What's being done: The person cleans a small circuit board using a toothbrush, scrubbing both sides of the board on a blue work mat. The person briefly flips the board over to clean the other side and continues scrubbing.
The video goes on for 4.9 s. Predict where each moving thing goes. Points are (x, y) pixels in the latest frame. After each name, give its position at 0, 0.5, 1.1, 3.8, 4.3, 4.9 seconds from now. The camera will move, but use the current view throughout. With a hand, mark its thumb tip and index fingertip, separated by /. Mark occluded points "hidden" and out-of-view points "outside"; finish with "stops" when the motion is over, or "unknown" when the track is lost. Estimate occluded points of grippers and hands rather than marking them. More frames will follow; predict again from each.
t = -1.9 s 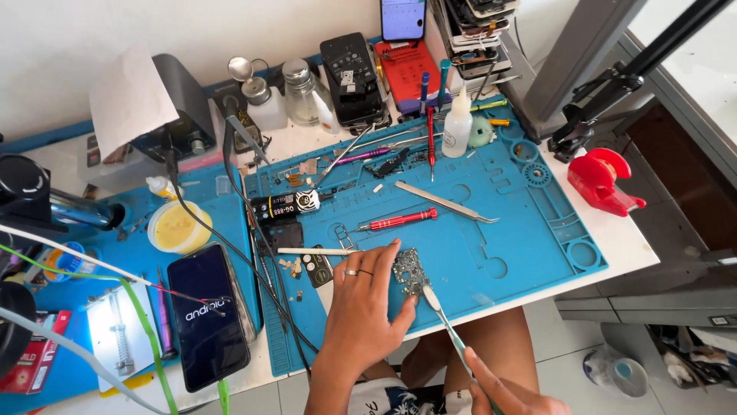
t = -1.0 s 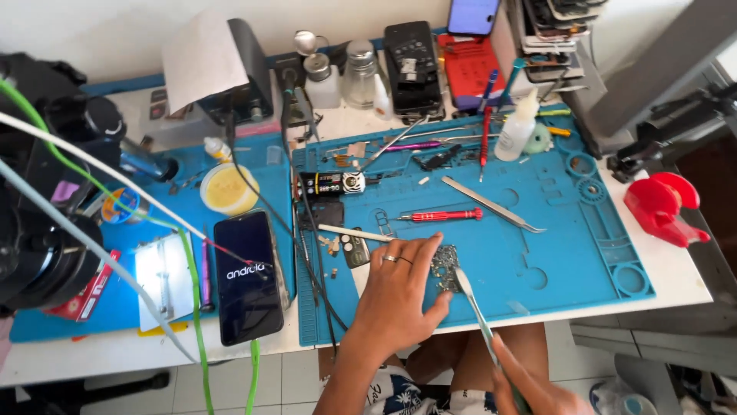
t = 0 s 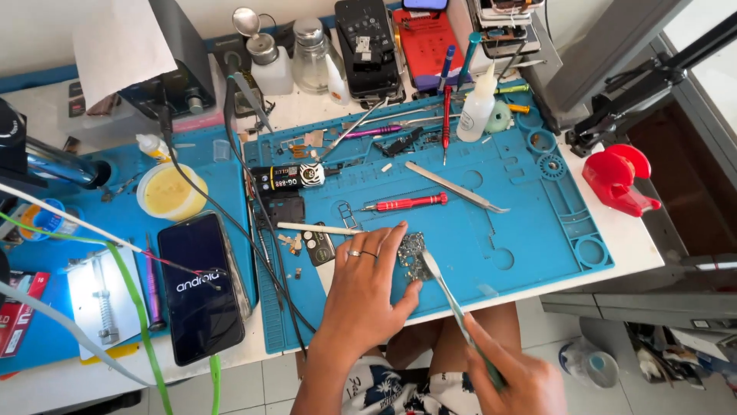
small circuit board: (413, 257) (437, 271) (437, 295) (468, 358) (429, 289) (397, 259)
green and white toothbrush: (461, 317) (556, 282) (525, 279) hidden (438, 366) (439, 304)
left hand: (419, 279)/(407, 225) (439, 304)/(382, 239) (440, 330)/(381, 262) (446, 401)/(395, 331) (382, 271)/(434, 255) (363, 239)/(397, 240)
right hand: (474, 350)/(468, 315) (517, 334)/(522, 285) (470, 322)/(470, 323) unknown

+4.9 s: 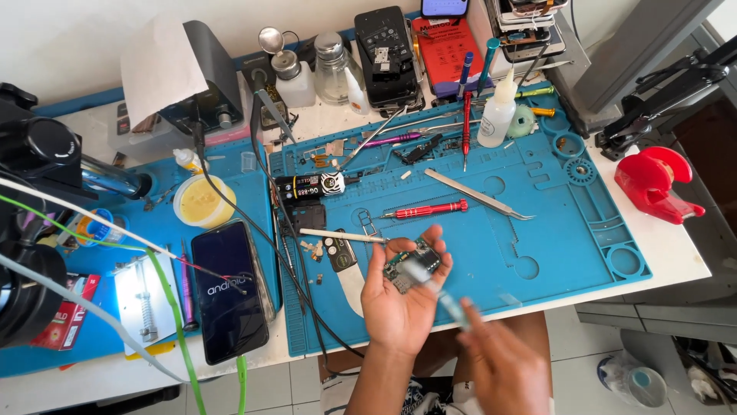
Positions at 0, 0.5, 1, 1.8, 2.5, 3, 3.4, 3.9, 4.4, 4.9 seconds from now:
small circuit board: (412, 265) (413, 265) (414, 266) (442, 274) (429, 272) (430, 268) (432, 263) (430, 267) (431, 266) (433, 261)
green and white toothbrush: (456, 311) (447, 319) (449, 321) (512, 323) (493, 258) (496, 246) (492, 253) (488, 240) (498, 252) (491, 288)
left hand: (379, 245)/(411, 246) (369, 242)/(429, 221) (371, 244)/(429, 225) (477, 288)/(445, 221) (438, 292)/(412, 217) (437, 294)/(413, 218) (439, 291)/(399, 210) (440, 292)/(398, 210) (438, 294)/(406, 213) (437, 291)/(407, 213)
right hand: (464, 336)/(466, 301) (466, 335)/(465, 302) (463, 347)/(465, 311) (515, 348)/(516, 320) (531, 272)/(499, 253) (541, 257)/(497, 247) (541, 254)/(487, 250) (538, 251)/(480, 246) (553, 267)/(500, 252) (552, 285)/(505, 265)

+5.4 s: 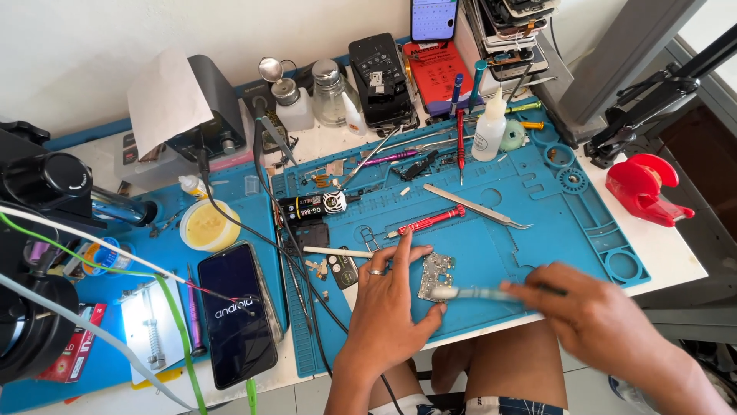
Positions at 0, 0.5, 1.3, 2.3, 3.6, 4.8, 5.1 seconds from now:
green and white toothbrush: (500, 294) (505, 269) (489, 298) (493, 286) (469, 260) (479, 250) (480, 265)
right hand: (544, 301)/(507, 283) (542, 293)/(505, 275) (524, 295)/(491, 278) (522, 291)/(491, 280) (465, 263)/(464, 252) (473, 262)/(473, 254) (474, 264)/(474, 253)

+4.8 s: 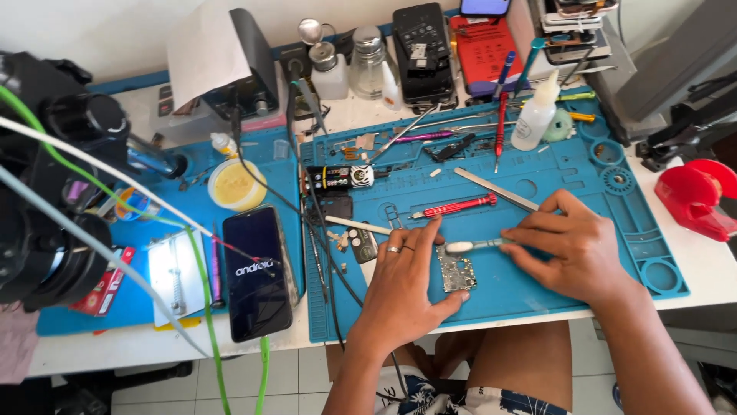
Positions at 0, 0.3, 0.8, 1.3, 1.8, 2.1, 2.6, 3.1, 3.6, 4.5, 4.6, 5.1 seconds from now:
green and white toothbrush: (507, 242) (505, 257) (504, 254) (504, 257) (505, 257) (501, 271) (500, 274) (509, 259) (508, 258) (511, 234) (510, 236) (518, 246)
right hand: (499, 253)/(500, 245) (500, 256)/(501, 245) (499, 257)/(499, 245) (499, 257)/(500, 245) (498, 258)/(500, 247) (495, 268)/(496, 255) (495, 272)/(494, 260) (500, 261)/(503, 252) (501, 274)/(498, 256) (468, 250)/(460, 237) (464, 255)/(451, 233) (453, 264)/(444, 262)

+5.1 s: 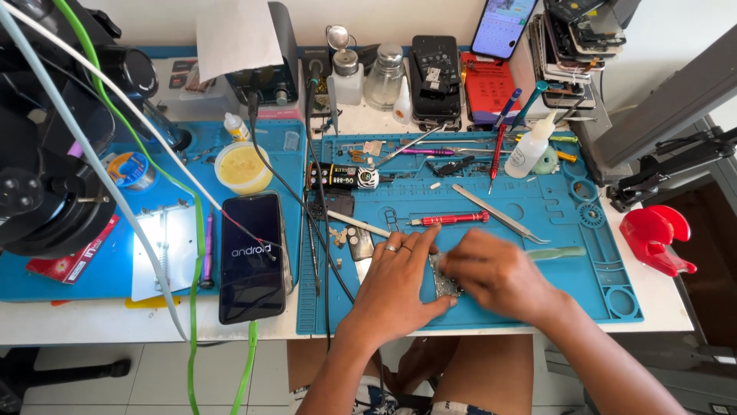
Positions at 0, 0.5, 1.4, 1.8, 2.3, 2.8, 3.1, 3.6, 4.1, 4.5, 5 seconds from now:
green and white toothbrush: (512, 257) (502, 254) (482, 228) (503, 249) (513, 277) (510, 270) (516, 257) (521, 247) (529, 279) (531, 297) (524, 283)
left hand: (456, 299)/(437, 225) (457, 296)/(436, 226) (458, 299)/(428, 215) (457, 300)/(432, 214) (455, 302)/(441, 223) (454, 303)/(441, 228) (454, 302)/(443, 231) (455, 301)/(442, 230) (443, 299)/(441, 228) stops
right hand: (450, 268)/(442, 265) (442, 267)/(439, 264) (440, 264)/(436, 265) (448, 266)/(451, 264) (457, 275)/(457, 279) (449, 281)/(452, 283) (447, 268)/(455, 275) (448, 260)/(452, 267) (465, 279)/(457, 277) (472, 288)/(461, 283) (467, 275)/(458, 270)

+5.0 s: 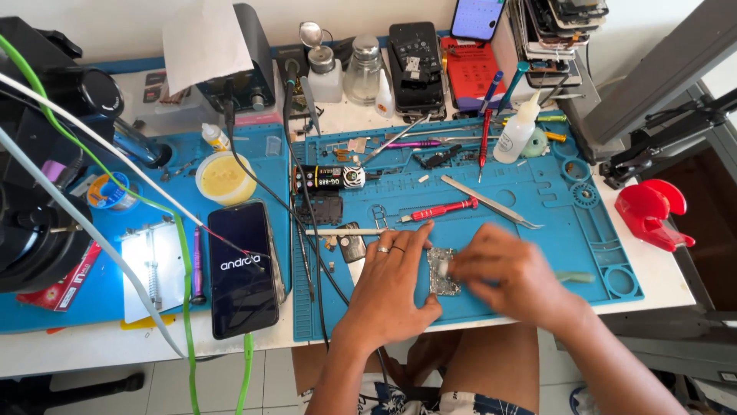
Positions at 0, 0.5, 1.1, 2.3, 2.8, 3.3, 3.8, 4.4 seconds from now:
green and white toothbrush: (516, 273) (510, 282) (516, 269) (516, 264) (517, 258) (523, 244) (506, 249) (521, 266)
right hand: (459, 269)/(449, 266) (455, 278)/(449, 276) (455, 275)/(448, 273) (452, 270)/(448, 271) (449, 258)/(450, 263) (457, 244)/(449, 241) (449, 254)/(444, 250) (480, 252)/(470, 240)

